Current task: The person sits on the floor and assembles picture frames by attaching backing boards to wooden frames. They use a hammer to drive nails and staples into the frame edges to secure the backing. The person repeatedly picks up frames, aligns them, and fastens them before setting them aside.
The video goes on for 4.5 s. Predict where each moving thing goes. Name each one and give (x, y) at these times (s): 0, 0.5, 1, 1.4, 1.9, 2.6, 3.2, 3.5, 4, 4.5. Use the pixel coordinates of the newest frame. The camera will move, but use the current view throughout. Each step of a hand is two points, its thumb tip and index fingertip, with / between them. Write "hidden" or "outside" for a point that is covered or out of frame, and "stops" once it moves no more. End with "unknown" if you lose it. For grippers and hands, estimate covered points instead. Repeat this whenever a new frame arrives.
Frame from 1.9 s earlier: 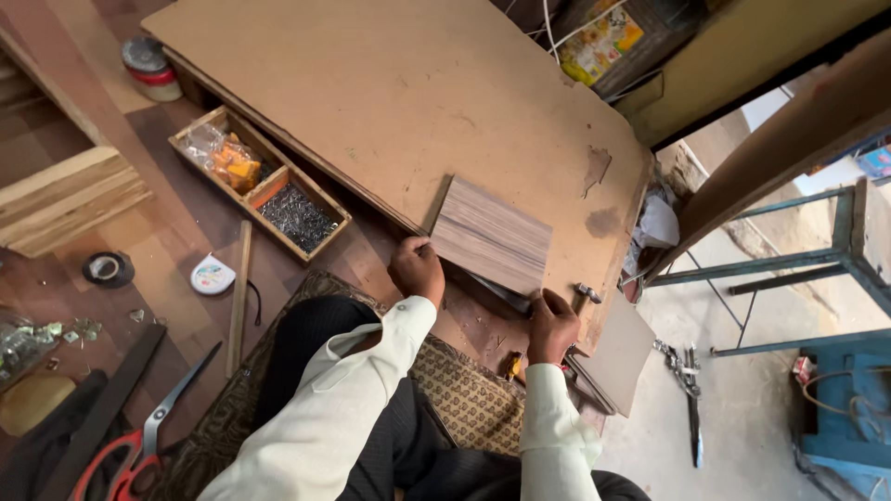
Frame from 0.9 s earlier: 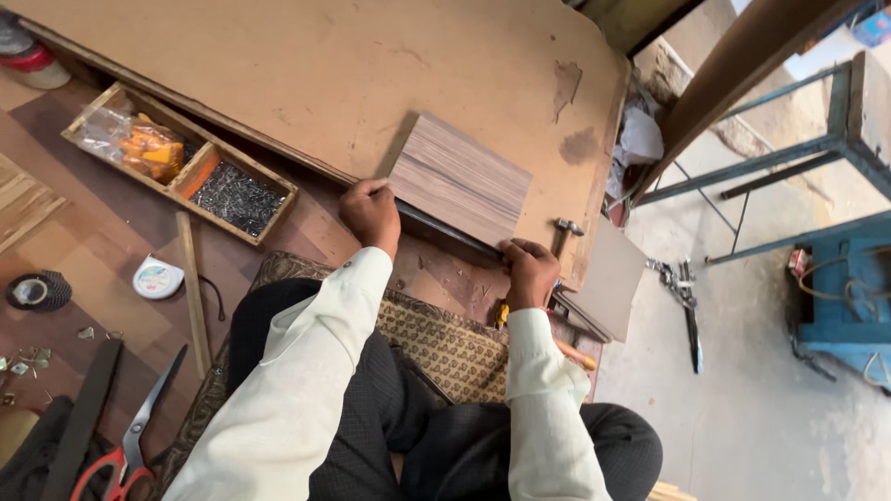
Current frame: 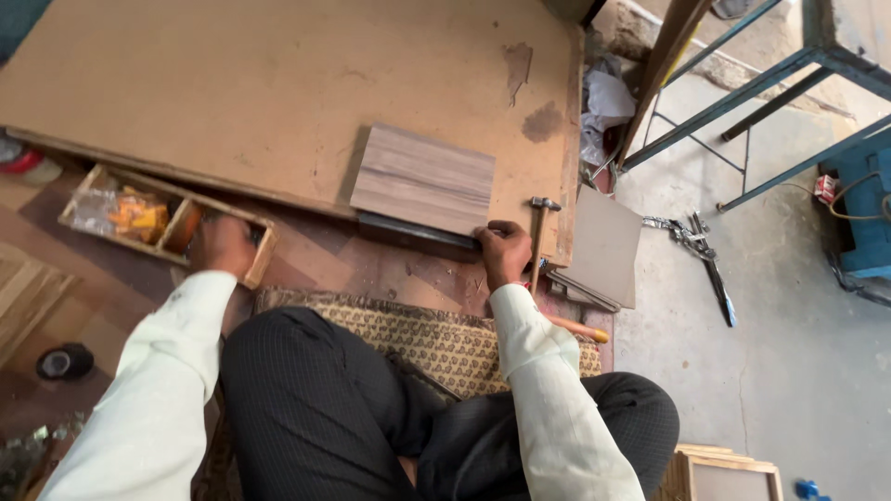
small hammer with wooden handle: (536, 250) (536, 250) (536, 250) (536, 250) (531, 263) (491, 284) (491, 277) (476, 278) (504, 260) (485, 275)
left hand: (246, 233)/(248, 228) (245, 237)/(243, 238) (411, 213)/(414, 216) (453, 226)/(458, 224) (458, 228)/(460, 228) (459, 231)/(464, 230) (447, 223)/(453, 222) (452, 223)/(456, 220) stops
right hand: (480, 230)/(491, 227) (479, 229)/(491, 227) (481, 228)/(490, 227) (483, 231)/(496, 228) (517, 296)/(509, 294) (489, 349)/(496, 334) (493, 343)/(498, 328) (496, 336)/(503, 321) (507, 332)/(512, 318) (500, 333)/(505, 321)

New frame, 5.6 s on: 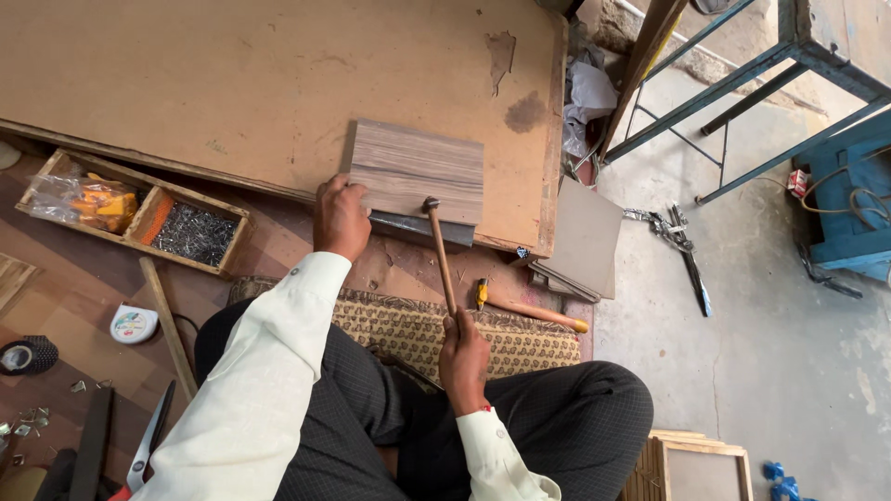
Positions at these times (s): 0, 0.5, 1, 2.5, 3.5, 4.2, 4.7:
picture frame with wood-grain backing board: (416, 171) (431, 178) (431, 178) (435, 175) stops
small hammer with wooden handle: (443, 264) (442, 263) (440, 265) (438, 264) (443, 243) (449, 247) (486, 237)
left hand: (364, 211)/(365, 190) (292, 192)/(292, 186) (218, 241)/(223, 234) (384, 208)/(388, 205) (377, 207)/(386, 188) stops
right hand: (452, 318)/(457, 308) (447, 316)/(453, 303) (444, 320)/(450, 309) (443, 319)/(451, 310) (451, 312)/(456, 294) (457, 310)/(461, 290) (482, 304)/(480, 292)

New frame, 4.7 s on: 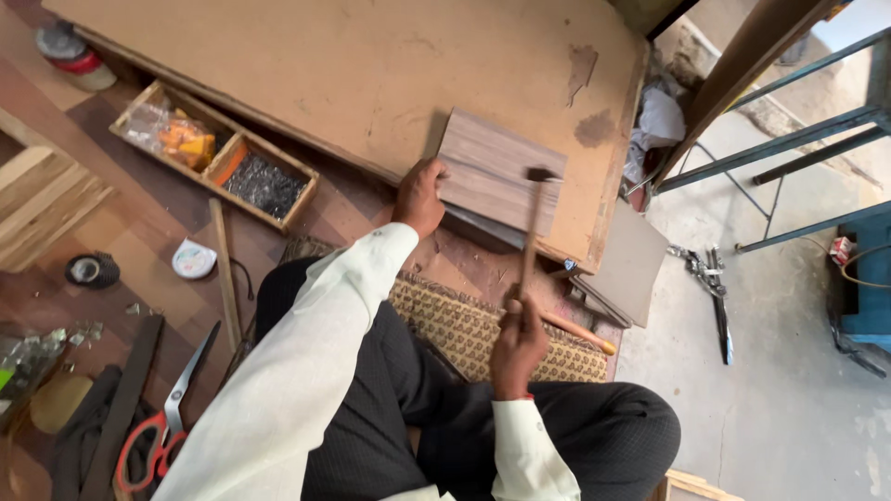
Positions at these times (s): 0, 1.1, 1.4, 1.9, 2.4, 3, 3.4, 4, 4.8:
picture frame with wood-grain backing board: (498, 173) (456, 153) stops
small hammer with wooden handle: (530, 242) (536, 279) (535, 281) (532, 277) (529, 275) (529, 275) (530, 277) (501, 264) (514, 256)
left hand: (431, 190)/(443, 173) (271, 195)/(280, 186) (268, 190)/(272, 190) (274, 159)/(275, 154) (402, 174)/(405, 169) (469, 202)/(473, 200) (471, 205)/(476, 203) (469, 206)/(477, 204) (465, 198)/(464, 196)
right hand: (514, 306)/(513, 294) (525, 309)/(507, 303) (523, 309)/(505, 302) (517, 306)/(499, 300) (512, 305)/(495, 300) (508, 306)/(492, 301) (510, 309)/(496, 304) (497, 324)/(505, 312) (502, 321)/(510, 308)

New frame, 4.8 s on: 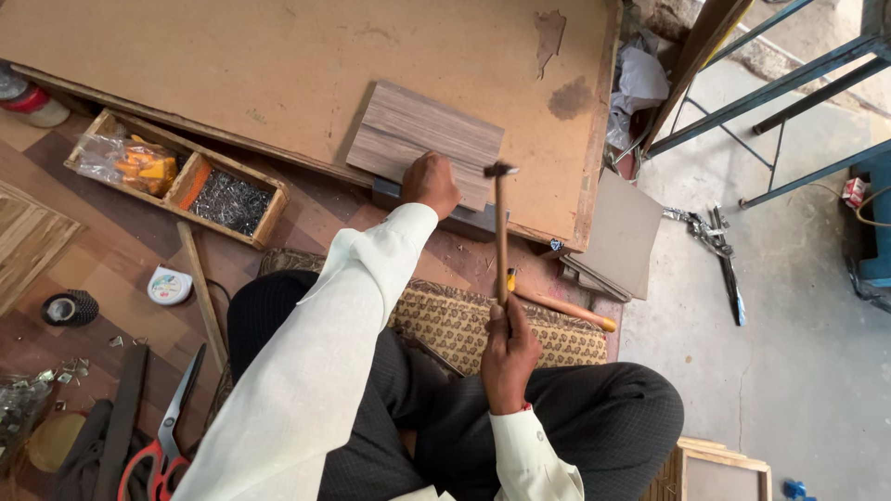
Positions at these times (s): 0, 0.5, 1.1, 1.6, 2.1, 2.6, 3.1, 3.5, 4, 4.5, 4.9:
small hammer with wooden handle: (501, 242) (486, 254) (493, 250) (535, 251) (527, 260) (521, 259) (520, 267) (447, 285) (456, 283) (525, 280) (520, 281)
left hand: (446, 188)/(445, 186) (452, 195)/(448, 192) (446, 193)/(448, 192) (467, 196)/(460, 176) (401, 209)/(422, 195) (376, 188)/(410, 173) (241, 207)/(247, 193) (245, 207)/(252, 198) (248, 205)/(254, 201) (248, 183)/(252, 184) (427, 180)/(429, 183)
right hand: (496, 310)/(503, 296) (499, 308)/(506, 293) (499, 310)/(505, 297) (518, 305)/(510, 303) (508, 295)/(498, 291) (501, 292)/(490, 286) (498, 307)/(488, 303) (444, 329)/(437, 321) (456, 317)/(446, 305) (529, 299)/(510, 288) (523, 301)/(503, 291)

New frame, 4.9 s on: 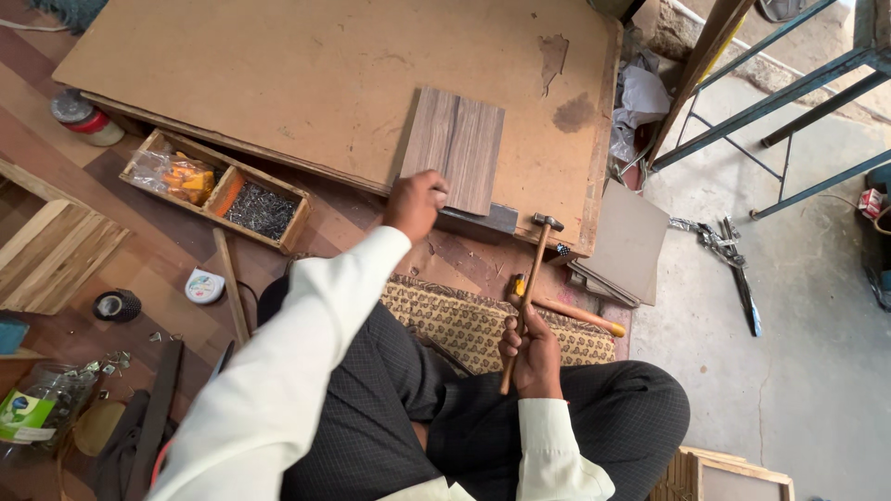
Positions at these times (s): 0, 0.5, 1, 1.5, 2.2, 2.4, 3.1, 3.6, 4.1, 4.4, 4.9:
small hammer with wooden handle: (529, 287) (526, 289) (518, 262) (484, 256) (495, 237) (522, 254) (529, 275) stops
left hand: (439, 191)/(442, 194) (440, 197)/(442, 195) (444, 201)/(446, 199) (444, 202)/(448, 200) (440, 194)/(439, 193) (444, 202)/(451, 197) (365, 190)/(364, 184) (275, 221)/(280, 215) (289, 184)/(295, 174) (420, 184)/(425, 183) (437, 196)/(438, 196)
right hand: (532, 306)/(513, 297) (527, 311)/(506, 306) (504, 316)/(499, 309) (489, 306)/(497, 294) (500, 300)/(506, 288) (515, 305)/(511, 298) (520, 302)/(508, 300) (520, 302)/(509, 302) (517, 302)/(503, 297) stops

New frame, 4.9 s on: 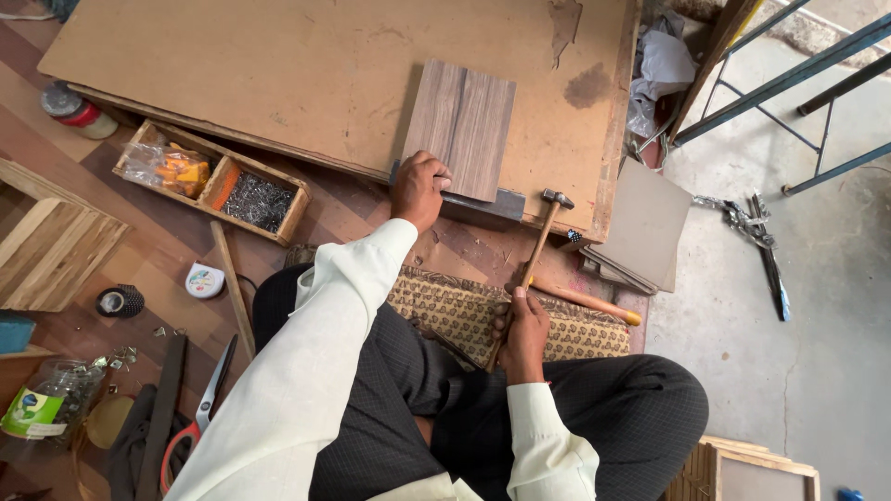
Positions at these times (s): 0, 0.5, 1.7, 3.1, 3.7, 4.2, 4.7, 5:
picture frame with wood-grain backing board: (458, 129) (459, 128) (466, 129) (464, 129) (459, 132) (478, 145) (563, 211) (537, 168)
small hammer with wooden handle: (535, 259) (536, 253) (492, 237) (482, 233) (538, 242) (547, 246) (525, 299) (525, 299)
left hand: (442, 180)/(443, 180) (446, 184)/(448, 182) (437, 170)/(444, 165) (438, 175)/(446, 165) (427, 179)/(408, 167) (453, 191)/(445, 173) (476, 192)/(486, 202) (491, 174)/(487, 188)
right hand: (520, 289)/(506, 286) (520, 292)/(512, 287) (497, 289)/(506, 272) (510, 286)/(517, 272) (535, 271)/(519, 275) (555, 262)/(559, 258) (594, 263)/(598, 248) (605, 216)/(604, 211)

